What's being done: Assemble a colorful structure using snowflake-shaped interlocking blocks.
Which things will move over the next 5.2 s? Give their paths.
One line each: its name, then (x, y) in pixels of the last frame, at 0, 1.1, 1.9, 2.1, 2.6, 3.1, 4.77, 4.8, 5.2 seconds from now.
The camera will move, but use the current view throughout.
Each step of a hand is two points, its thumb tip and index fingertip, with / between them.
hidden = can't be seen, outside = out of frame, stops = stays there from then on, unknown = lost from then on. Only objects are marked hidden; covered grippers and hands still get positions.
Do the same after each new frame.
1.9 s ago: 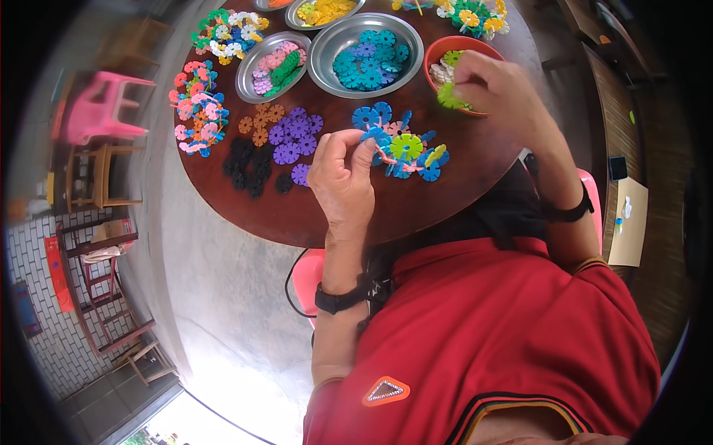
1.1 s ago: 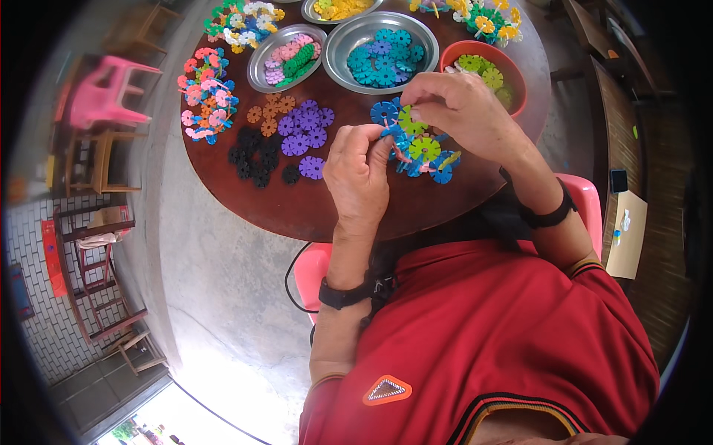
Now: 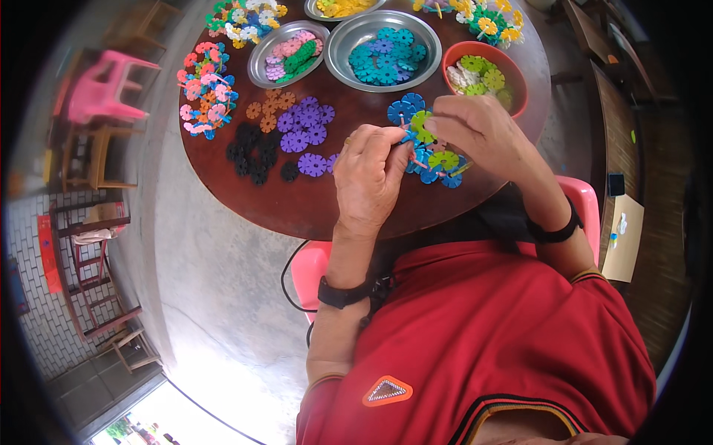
blue and pink snowflake block structure: (428, 142) (410, 154) (407, 149) (404, 146) (410, 139) (418, 144) (437, 151) stops
lime green snowflake block: (422, 126) (415, 169) (419, 163) (412, 158) (415, 143) (421, 151) (443, 172) (445, 173) (451, 176)
lime green snowflake block: hidden hidden hidden hidden (406, 118) (406, 116) (432, 138) (433, 138) (437, 143)
left hand: (407, 143)/(401, 133) (399, 138)/(381, 132) (393, 137)/(377, 136) (389, 133)/(372, 132) (379, 127)/(375, 126) (386, 129)/(380, 129) (413, 145)/(405, 137) (413, 145)/(407, 138) (417, 150)/(418, 143)
right hand: (429, 120)/(450, 127) (428, 175)/(436, 169) (477, 68)/(472, 62) (476, 61)/(477, 59) (416, 110)/(414, 105) (415, 107)/(417, 106) (435, 127)/(452, 135) (435, 128)/(454, 135) (437, 131)/(456, 141)

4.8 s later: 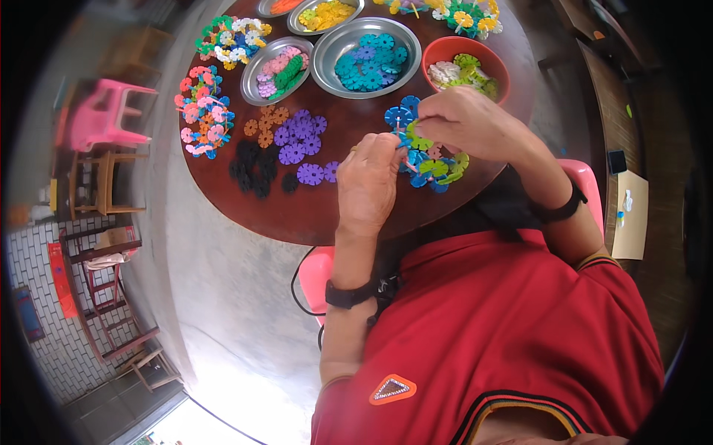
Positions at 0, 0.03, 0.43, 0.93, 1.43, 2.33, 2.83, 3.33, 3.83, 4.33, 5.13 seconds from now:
blue and pink snowflake block structure: (426, 148) (426, 148) (430, 150) (404, 157) (395, 138) (396, 135) (396, 132) (403, 136) (397, 135) (415, 145) (387, 153)
lime green snowflake block: (433, 168) (435, 168) (442, 171) (429, 186) (432, 149) (435, 140) hidden hidden hidden hidden (408, 125)
lime green snowflake block: (419, 136) (420, 136) (424, 140) (403, 169) (414, 153) (414, 147) (412, 140) (418, 148) (415, 157) (432, 167) (440, 149)
lime green snowflake block: hidden hidden hidden hidden hidden (424, 96) (391, 119) (394, 125) (391, 130) (412, 134) (411, 177)
left hand: (402, 145)/(394, 139) (403, 145)/(395, 139) (407, 150)/(407, 142) (390, 139)/(373, 132) (382, 141)/(371, 141) (376, 141)/(367, 139) (372, 137)/(364, 136) (379, 142)/(374, 134) (382, 144)/(374, 139) (399, 147)/(392, 146) (366, 140)/(352, 128)
right hand: (420, 125)/(439, 131) (420, 126)/(440, 131) (422, 129)/(443, 136) (414, 163)/(424, 158) (467, 44)/(467, 44) (430, 91)/(430, 81) (397, 116)/(386, 107) (399, 117)/(386, 108) (399, 125)/(406, 119) (413, 128)/(432, 133) (424, 168)/(429, 157)

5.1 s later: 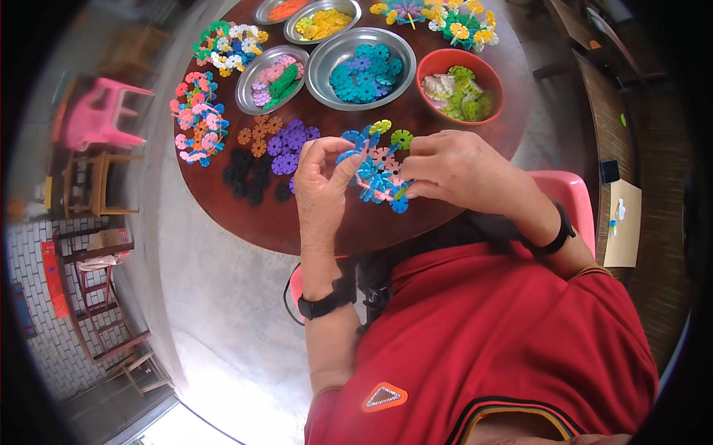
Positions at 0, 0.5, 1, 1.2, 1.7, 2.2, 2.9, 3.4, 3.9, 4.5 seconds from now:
blue and pink snowflake block structure: (379, 167) (398, 152) (395, 150) (393, 149) (389, 149) (378, 146) (377, 153) (388, 154) stops
lime green snowflake block: (401, 139) (424, 136) (424, 135) (422, 134) (420, 133) hidden hidden hidden hidden hidden
lime green snowflake block: (432, 163) (437, 152) (436, 153) (435, 150) (431, 147) hidden hidden hidden hidden hidden
lime green snowflake block: (402, 191) (430, 170) (426, 169) (425, 167) (421, 162) (389, 161) (380, 159) (391, 164) (395, 173) (400, 170)
lime green snowflake block: hidden hidden hidden hidden (432, 101) (390, 134) (365, 134) (377, 129) (381, 148) (384, 143)
left hand: (359, 153)/(345, 140) (378, 159)/(361, 147) (378, 161)/(360, 146) (375, 163)/(358, 147) (358, 160)/(330, 154) (356, 152)/(349, 158) (346, 147)/(341, 151) (353, 148)/(349, 151) (357, 152)/(354, 151) (367, 152)/(361, 150)
right hand: (416, 182)/(420, 171) (480, 59)/(476, 60) (466, 90)/(460, 87) (460, 90)/(460, 86) (442, 90)/(447, 83) (395, 120)/(397, 118) (367, 118)/(363, 115) (378, 112)/(377, 113) (372, 127)/(372, 127) (380, 129)/(398, 135)

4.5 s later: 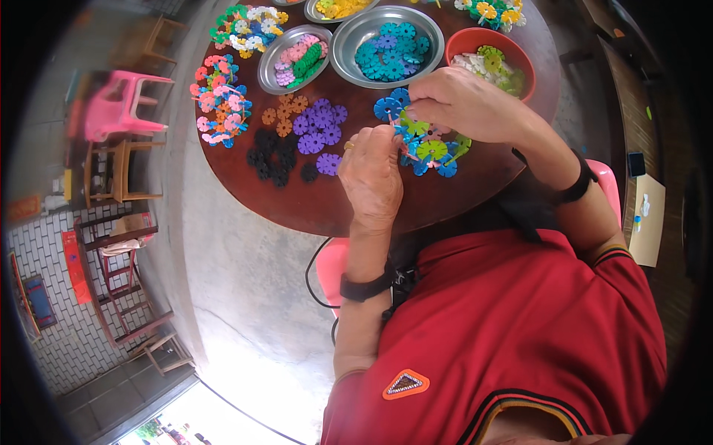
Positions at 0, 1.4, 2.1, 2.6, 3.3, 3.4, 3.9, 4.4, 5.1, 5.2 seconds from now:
blue and pink snowflake block structure: (422, 136) (408, 131) (406, 131) (400, 125) (400, 131) (401, 131) (413, 136) (417, 139) (420, 146) (421, 146)
lime green snowflake block: (431, 150) (448, 148) (447, 145) (430, 134) hidden hidden hidden hidden hidden hidden
lime green snowflake block: (414, 121) (427, 155) (426, 153) (398, 135) (407, 135) (411, 134) (422, 147) (425, 150) (435, 162) (434, 163)
lime green snowflake block: hidden hidden hidden (422, 100) (382, 113) (385, 114) (395, 117) (397, 122) (413, 130) (412, 131)
left hand: (397, 130)/(391, 129) (390, 139)/(381, 140) (395, 139)/(381, 140) (361, 123)/(357, 125) (370, 126)/(361, 128) (376, 130)/(363, 127) (387, 134)/(380, 126) (392, 137)/(381, 131) (402, 139)/(396, 137) (402, 140)/(396, 138)
right hand: (411, 107)/(428, 113) (500, 64)/(503, 63) (512, 77)/(513, 74) (432, 85)/(421, 79) (391, 103)/(385, 96) (393, 103)/(387, 95) (402, 105)/(398, 102) (403, 107)/(403, 101) (413, 122)/(435, 122) (414, 123)/(435, 123)

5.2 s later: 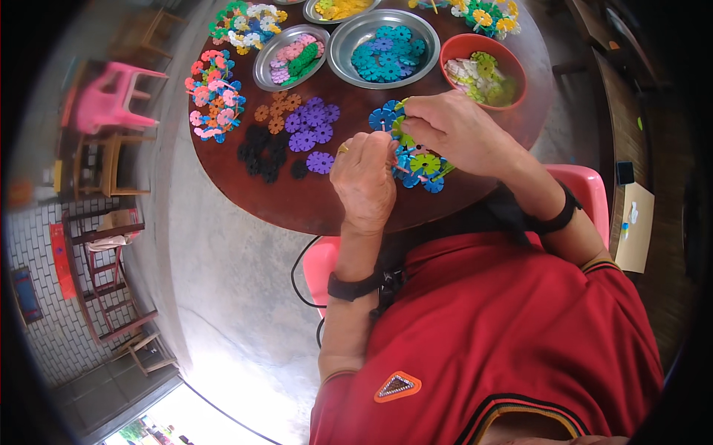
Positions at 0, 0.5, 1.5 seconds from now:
blue and pink snowflake block structure: (412, 146) (411, 151) (402, 119)
lime green snowflake block: (424, 164) (421, 166) (438, 139)
lime green snowflake block: (404, 131) (399, 134) (418, 156)
right hand: (406, 123)/(427, 124) (400, 125)/(419, 130) (479, 74)/(483, 71)

